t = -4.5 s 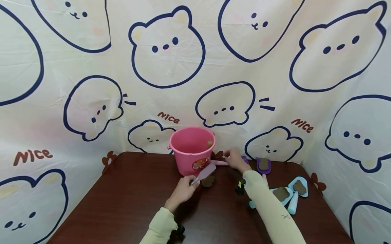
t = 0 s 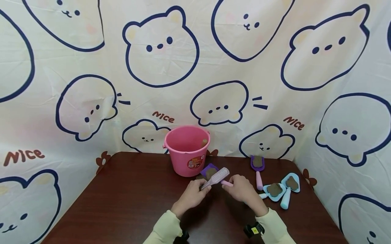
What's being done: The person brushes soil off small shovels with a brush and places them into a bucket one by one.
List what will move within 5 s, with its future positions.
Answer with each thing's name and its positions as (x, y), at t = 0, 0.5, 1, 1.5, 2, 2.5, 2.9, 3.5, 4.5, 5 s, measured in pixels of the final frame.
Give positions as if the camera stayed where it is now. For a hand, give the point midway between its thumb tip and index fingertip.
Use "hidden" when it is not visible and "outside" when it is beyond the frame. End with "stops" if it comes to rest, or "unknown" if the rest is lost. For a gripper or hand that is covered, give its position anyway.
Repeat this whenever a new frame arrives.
pale pink brush: (216, 178) (215, 177) (207, 172) (202, 170) (201, 168) (207, 170) (212, 173) (214, 176) (209, 173) (204, 171)
flat brown soil piece: (211, 173) (209, 173) (200, 169) hidden hidden hidden hidden (182, 188) stops
left hand: (207, 188) (205, 187) (198, 182) (194, 179) (193, 178) (198, 180) (202, 184) (205, 186) (200, 183) (194, 181)

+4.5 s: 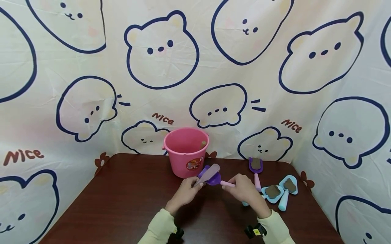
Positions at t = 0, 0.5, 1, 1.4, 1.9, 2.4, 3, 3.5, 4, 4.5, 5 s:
pale pink brush: (208, 174) (203, 172) (200, 171) (204, 172) (212, 177) (211, 176) (206, 172) (201, 170) (201, 168) (202, 168) (206, 170)
left hand: (198, 184) (193, 182) (191, 181) (195, 182) (202, 187) (202, 187) (197, 183) (192, 181) (192, 180) (193, 179) (197, 180)
right hand: (220, 188) (221, 188) (221, 189) (221, 188) (220, 188) (221, 187) (221, 187) (222, 187) (227, 186) (225, 182) (224, 184)

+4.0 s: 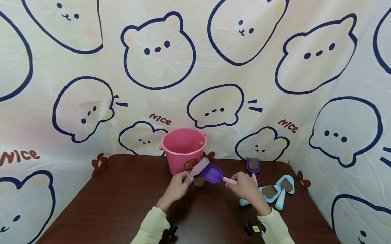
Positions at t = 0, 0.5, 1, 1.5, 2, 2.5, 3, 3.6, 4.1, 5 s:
pale pink brush: (199, 168) (199, 167) (203, 169) (207, 171) (205, 170) (199, 168) (196, 168) (194, 167) (200, 168) (208, 172)
left hand: (189, 180) (191, 179) (194, 180) (198, 182) (196, 181) (190, 180) (187, 180) (186, 179) (192, 180) (199, 183)
right hand: (225, 186) (223, 181) (221, 184) (220, 182) (221, 179) (221, 179) (222, 178) (222, 179) (221, 179) (219, 181)

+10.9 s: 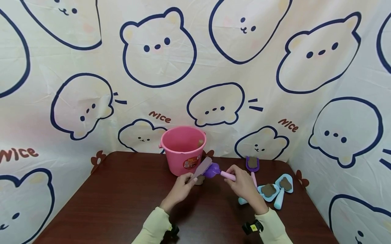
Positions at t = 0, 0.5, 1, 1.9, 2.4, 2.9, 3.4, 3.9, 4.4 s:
purple shovel with pink handle: (217, 171) (217, 171) (218, 170) (214, 156) (201, 139) (189, 140) (188, 147) hidden hidden
right hand: (222, 177) (223, 177) (225, 176) (219, 162) (205, 143) (190, 141) (184, 146) (184, 150) (186, 150)

